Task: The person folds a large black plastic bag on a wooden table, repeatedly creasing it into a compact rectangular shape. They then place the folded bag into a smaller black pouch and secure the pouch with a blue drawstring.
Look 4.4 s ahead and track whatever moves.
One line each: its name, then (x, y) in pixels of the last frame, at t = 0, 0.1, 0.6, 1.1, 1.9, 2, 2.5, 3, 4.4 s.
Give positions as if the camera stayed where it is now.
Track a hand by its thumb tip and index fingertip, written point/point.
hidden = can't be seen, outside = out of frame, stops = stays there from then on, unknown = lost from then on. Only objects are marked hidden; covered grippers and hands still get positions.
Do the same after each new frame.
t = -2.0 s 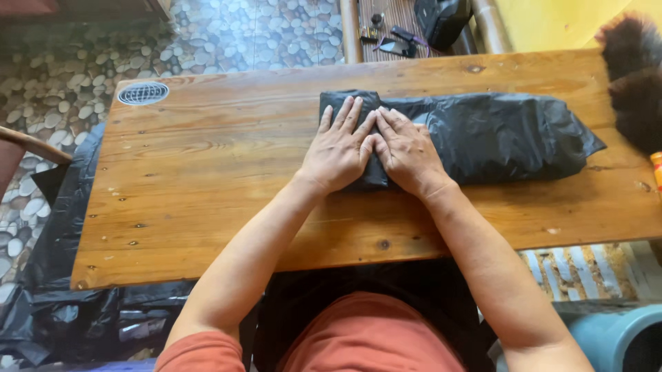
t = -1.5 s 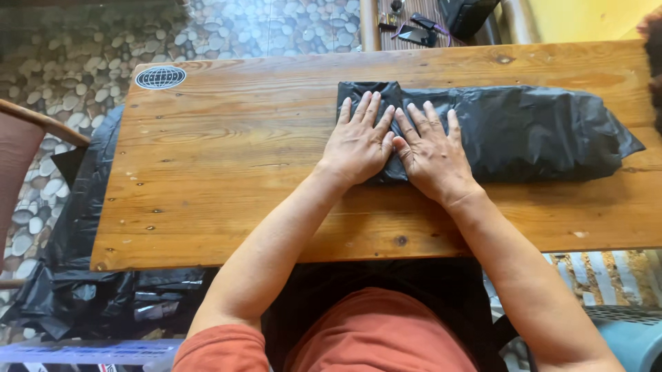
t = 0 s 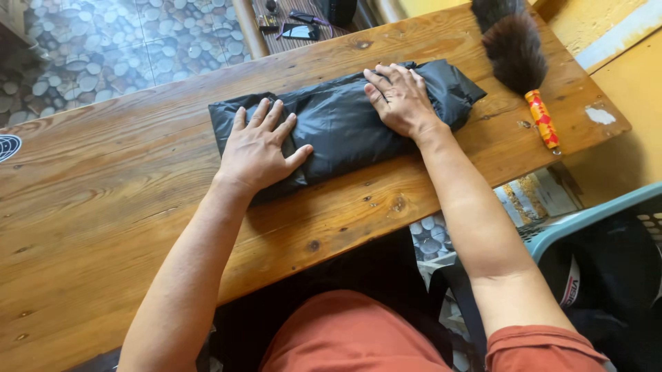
large black plastic bag: (341, 126) (343, 126) (340, 125) (347, 122) (358, 116) (357, 112) (375, 87) (316, 105) (288, 129)
left hand: (312, 149)/(294, 115) (312, 149)/(294, 114) (312, 150)/(293, 117) (312, 149)/(293, 116) (313, 144)/(295, 113) (314, 144)/(295, 113) (314, 144)/(296, 113) (317, 150)/(295, 109) (303, 196)/(295, 152)
right hand: (367, 89)/(365, 73) (373, 89)/(371, 72) (393, 77)/(391, 64) (474, 92)/(477, 92) (383, 119)/(402, 127) (378, 122)/(393, 128) (385, 107)/(404, 94) (357, 150)/(331, 102) (351, 168)/(308, 143)

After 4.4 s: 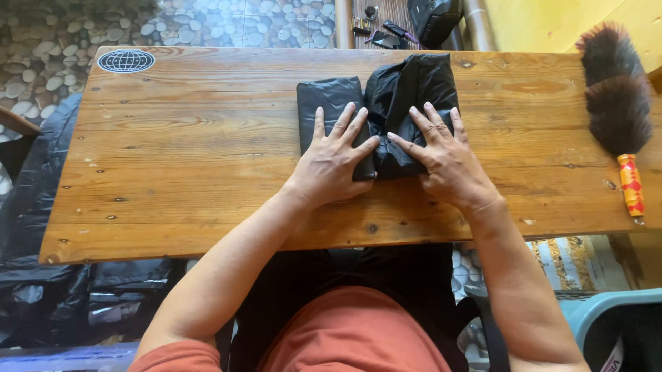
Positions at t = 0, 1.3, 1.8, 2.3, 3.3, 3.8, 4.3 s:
left hand: (372, 183)/(379, 142) (374, 179)/(370, 130) (372, 176)/(367, 137) (372, 167)/(367, 126) (373, 157)/(363, 124) (380, 165)/(361, 122) (379, 167)/(362, 123)
right hand: (422, 174)/(391, 138) (365, 131)/(362, 104) (378, 119)/(380, 92) (358, 144)/(367, 110) (375, 139)/(378, 93) (362, 134)/(371, 109) (420, 142)/(447, 129)

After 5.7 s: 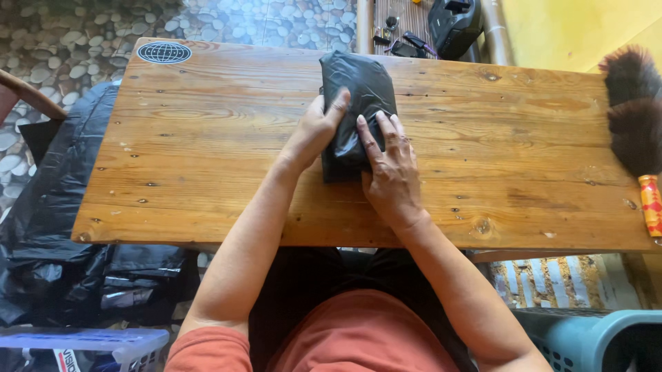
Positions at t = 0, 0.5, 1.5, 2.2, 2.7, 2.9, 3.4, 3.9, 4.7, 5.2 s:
large black plastic bag: (358, 112) (365, 114) (383, 83) (404, 107) (405, 112) (397, 126) (409, 121) (396, 132) (403, 135) (391, 134)
left hand: (347, 87)/(344, 106) (348, 105)/(330, 100) (357, 97)/(343, 101) (378, 128)/(356, 126) (385, 136)/(366, 120) (395, 141)/(374, 125) (391, 138)/(376, 92) (370, 108)/(351, 94) (384, 124)/(363, 123) (359, 105)/(334, 84)
right hand: (365, 171)/(358, 121) (374, 111)/(388, 108) (376, 135)/(394, 121) (434, 98)/(497, 25) (410, 109)/(440, 87) (409, 88)/(417, 63) (429, 67)/(452, 84) (438, 89)/(466, 56) (388, 87)/(401, 96) (367, 80)/(384, 100)

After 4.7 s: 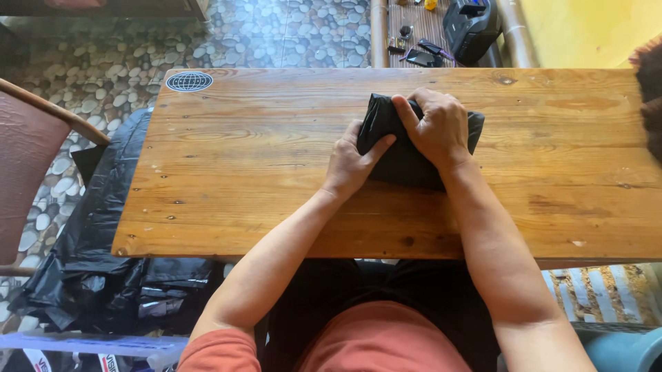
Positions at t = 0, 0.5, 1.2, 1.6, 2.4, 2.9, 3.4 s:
large black plastic bag: (414, 147) (402, 146) (398, 145) (390, 145) stops
left hand: (395, 138)/(374, 138) (368, 121)/(344, 102) (376, 123)/(364, 109) (358, 104)/(359, 120) (346, 102)/(352, 113) (362, 112)/(339, 102) (362, 134)/(331, 108)
right hand: (396, 101)/(410, 109) (375, 96)/(395, 113) (369, 97)/(382, 111) (373, 94)/(381, 110) (358, 111)/(375, 114) stops

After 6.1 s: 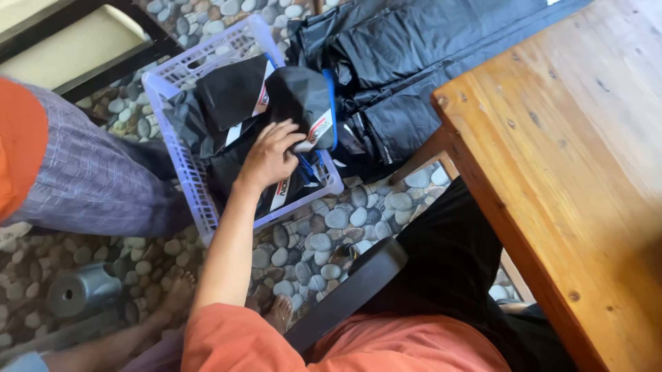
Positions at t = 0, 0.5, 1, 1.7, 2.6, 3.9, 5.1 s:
black pouch with blue trim: (302, 105) (290, 102) (317, 104) outside outside outside outside
left hand: (291, 154)/(304, 137) (353, 130)/(321, 99) (333, 109)/(334, 112) outside outside outside outside

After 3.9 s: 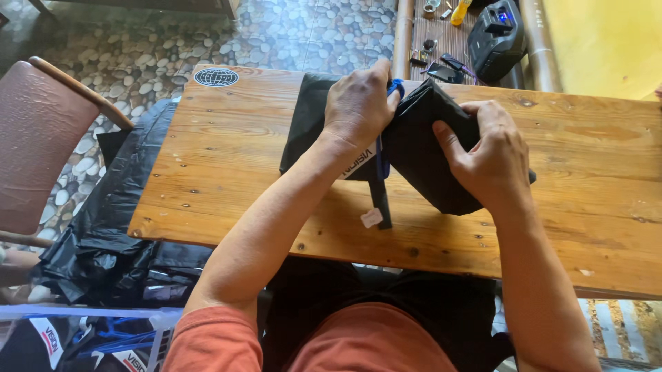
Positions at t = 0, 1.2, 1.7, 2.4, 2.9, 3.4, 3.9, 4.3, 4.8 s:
large black plastic bag: (440, 150) (425, 156) (411, 169) hidden hidden hidden hidden hidden hidden
black pouch with blue trim: (326, 129) (432, 61) (442, 74) (436, 131) (434, 138) (432, 138) (418, 142) (416, 139) (423, 133)
left hand: (399, 91)/(384, 83) (396, 119)/(340, 62) (404, 148)/(385, 116) (402, 187)/(390, 159) (404, 177)/(396, 151) (403, 169)/(390, 157) (403, 174)/(394, 150) (400, 169)/(390, 150) (403, 167)/(393, 165)
right hand: (442, 125)/(460, 115) (465, 107)/(479, 102) (457, 152)/(468, 101) (436, 175)/(446, 156) (430, 174)/(440, 168) (505, 139)/(554, 81) (420, 125)/(462, 111) (378, 139)/(414, 92) (417, 130)/(466, 63)

